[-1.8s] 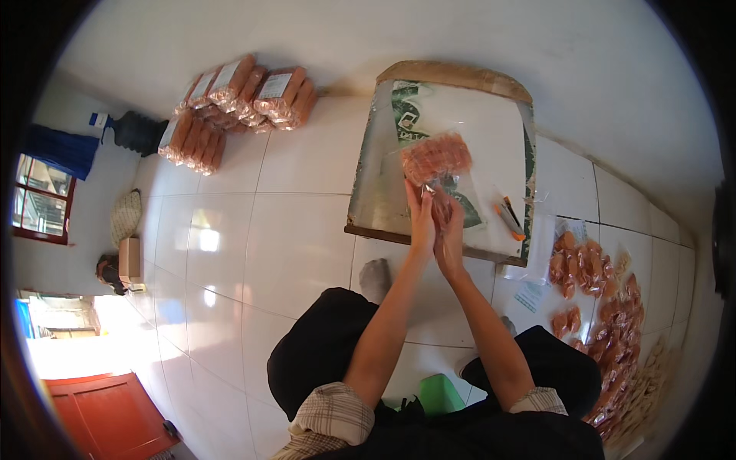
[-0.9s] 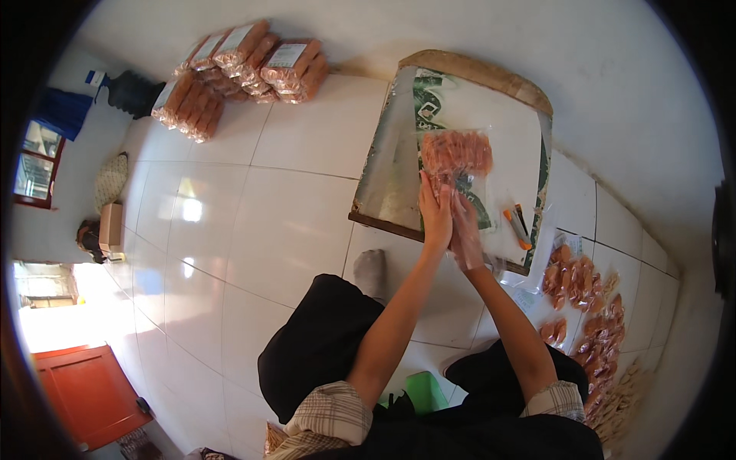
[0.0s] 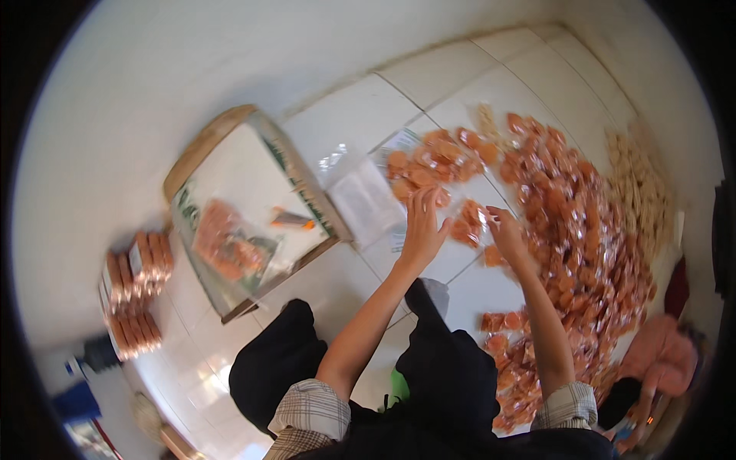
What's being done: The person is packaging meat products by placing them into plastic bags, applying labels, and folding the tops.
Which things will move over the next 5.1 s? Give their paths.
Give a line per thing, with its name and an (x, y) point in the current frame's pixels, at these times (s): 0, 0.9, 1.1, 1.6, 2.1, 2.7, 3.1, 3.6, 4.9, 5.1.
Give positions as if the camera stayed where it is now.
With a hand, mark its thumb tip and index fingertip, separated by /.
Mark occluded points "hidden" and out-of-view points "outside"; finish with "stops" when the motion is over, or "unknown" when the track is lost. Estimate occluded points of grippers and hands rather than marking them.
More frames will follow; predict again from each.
large clear plastic bag of orange packets: (231, 243) (231, 243) (231, 243) (231, 243) (231, 243) (227, 232) (237, 230) (234, 233) (244, 218) (239, 225)
bunch of small orange packets: (467, 224) (450, 189) (391, 195) (199, 335) (189, 335) (294, 239) (325, 287) (268, 263) (253, 244) (242, 252)
left hand: (447, 218)/(442, 187) (437, 217)/(423, 184) (368, 208)/(356, 172) (164, 321)/(196, 275) (143, 336)/(147, 287) (272, 280)/(225, 256) (283, 286)/(265, 262) (278, 284)/(261, 270) (232, 244)/(217, 244) (233, 247)/(214, 250)
right hand: (488, 225)/(486, 207) (466, 206)/(479, 188) (407, 218)/(415, 175) (222, 385)/(165, 336) (212, 347)/(167, 311) (284, 242)/(290, 207) (324, 285)/(319, 274) (279, 264)/(276, 255) (255, 251)/(248, 221) (258, 265)/(238, 235)

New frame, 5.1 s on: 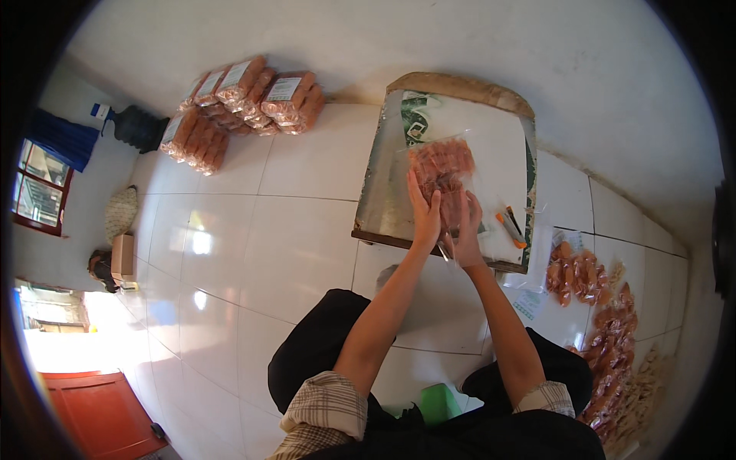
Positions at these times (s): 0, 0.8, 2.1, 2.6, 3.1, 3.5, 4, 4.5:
second bunch of small orange packets: (560, 274) (560, 274) (581, 273) (597, 245) (576, 250) (564, 254) (536, 273) (526, 266)
left hand: (439, 189)/(410, 170) (471, 192)/(444, 154) (582, 268)/(580, 242) (575, 239)/(571, 202) (498, 313)/(549, 188) (502, 200)/(516, 173) (565, 260)/(547, 198) (540, 239)/(529, 196)
right hand: (446, 224)/(467, 191) (502, 283)/(501, 264) (569, 295)/(592, 287) (600, 281)/(642, 261) (544, 271)/(597, 217) (545, 282)/(604, 255) (493, 296)/(572, 258) (513, 280)/(558, 247)

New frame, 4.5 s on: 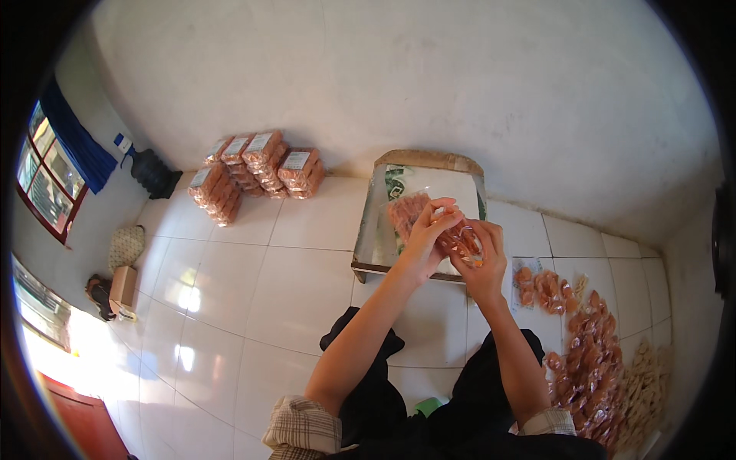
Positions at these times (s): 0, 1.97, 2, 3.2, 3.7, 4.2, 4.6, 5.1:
large clear plastic bag of orange packets: (408, 216) (413, 224) (413, 223) (415, 233) (412, 229) stops
second bunch of small orange packets: (458, 237) (444, 252) (443, 252) (430, 240) (429, 250) hidden hidden hidden
left hand: (456, 213)/(450, 198) (447, 236)/(445, 236) (448, 235)/(445, 235) (428, 209)/(425, 194) (449, 234)/(444, 234) (444, 218)/(448, 215) (528, 265)/(529, 264) (523, 301)/(518, 288)
right hand: (455, 252)/(470, 218) (439, 257)/(455, 244) (438, 257)/(454, 244) (432, 250)/(445, 230) (437, 252)/(447, 239) (443, 263)/(448, 247) (515, 302)/(513, 297) (520, 307)/(526, 293)

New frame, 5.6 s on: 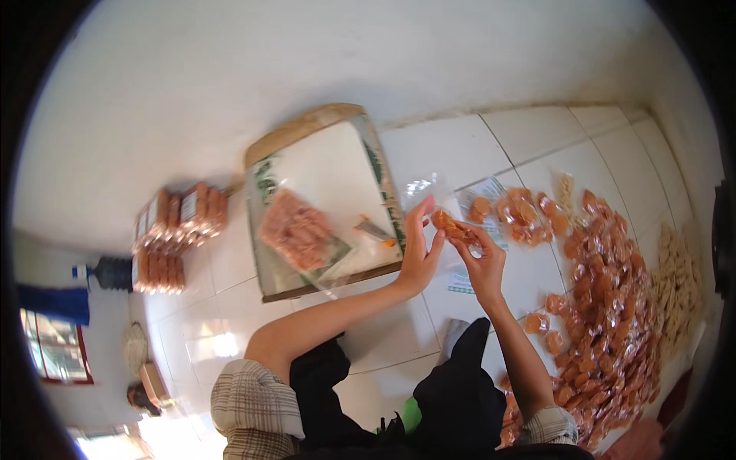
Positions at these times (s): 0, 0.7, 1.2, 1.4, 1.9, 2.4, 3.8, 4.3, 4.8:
large clear plastic bag of orange packets: (299, 235) (314, 228) (325, 231) stops
small orange packet: (453, 228) (379, 263) (345, 248) (342, 246) (343, 248) hidden hidden hidden hidden
left hand: (444, 228)/(429, 199) (294, 226)/(279, 212) (310, 210)/(285, 190) (314, 213)/(290, 192) (315, 216)/(287, 195) (314, 215)/(284, 193) (295, 215)/(283, 215) (295, 215)/(284, 215) (306, 228)/(278, 207)
right hand: (455, 241)/(461, 221) (379, 269)/(384, 257) (342, 251)/(343, 238) (340, 248)/(332, 230) (352, 249)/(347, 239) (351, 261)/(353, 241) (334, 276)/(330, 266) (337, 272)/(337, 267) (345, 265)/(344, 254)

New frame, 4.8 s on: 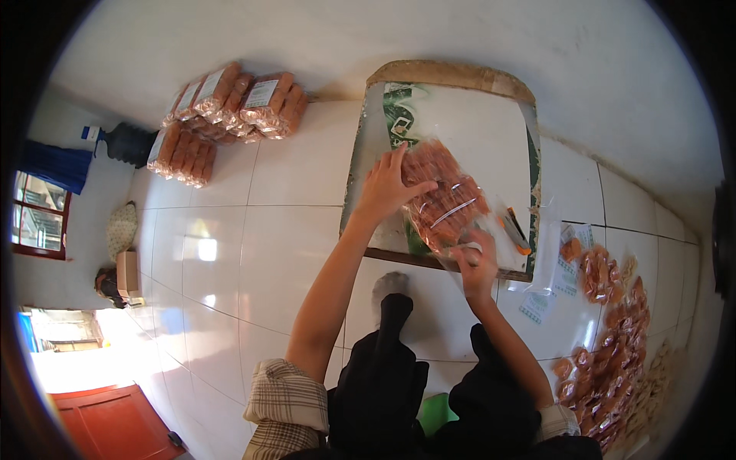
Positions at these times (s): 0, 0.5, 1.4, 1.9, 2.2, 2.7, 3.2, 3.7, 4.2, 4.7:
large clear plastic bag of orange packets: (440, 200) (438, 200) (444, 184) (438, 187) (430, 191) (434, 193) (421, 189) (425, 185) (426, 193) (426, 193)
left hand: (433, 187)/(402, 145) (433, 180)/(394, 141) (436, 244)/(430, 243) (431, 253)/(423, 253) (431, 245)/(417, 245) (457, 184)/(449, 153) (481, 211)/(476, 200) (488, 215)/(482, 213) (550, 325)/(554, 315) (525, 321)/(525, 297)
right hand: (459, 248)/(467, 238) (441, 243)/(444, 237) (447, 249)/(448, 245) (436, 240)/(428, 233) (453, 250)/(445, 240) (447, 240)/(474, 210) (464, 238)/(475, 209) (464, 241)/(469, 211) (548, 313)/(552, 305) (532, 311)/(541, 307)

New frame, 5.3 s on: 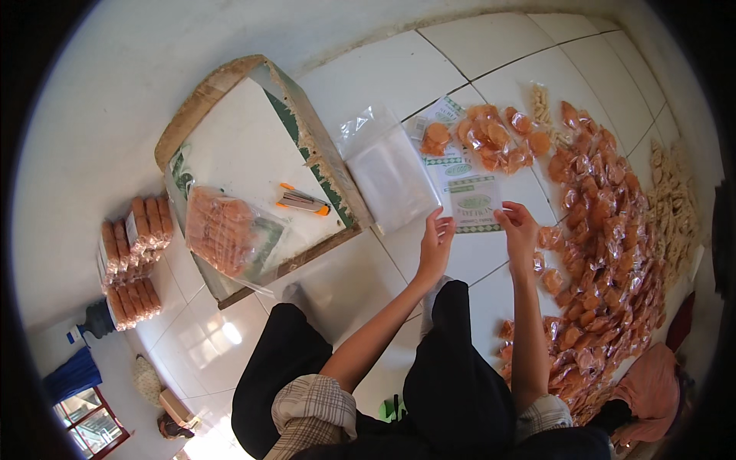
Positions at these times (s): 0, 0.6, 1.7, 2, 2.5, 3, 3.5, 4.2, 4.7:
large clear plastic bag of orange packets: (224, 233) (224, 233) (224, 233) (224, 232) (231, 224) (238, 221) stops
white and green paper label: (475, 204) (457, 180) (322, 252) (286, 242) (254, 229) (250, 233) (243, 236) stops
left hand: (455, 224)/(441, 209) (416, 204)/(406, 197) (219, 284)/(215, 272) (222, 253)/(215, 242) (230, 245)/(215, 237) (225, 207)/(207, 187) (228, 214)/(201, 193) (208, 208)/(202, 194) (226, 221)/(205, 192)
right hand: (497, 212)/(501, 204) (478, 188)/(484, 188) (346, 257)/(346, 252) (309, 245)/(310, 239) (279, 236)/(283, 217) (299, 258)/(271, 246) (278, 242)/(251, 237) (271, 240)/(240, 238) (276, 245)/(246, 239)

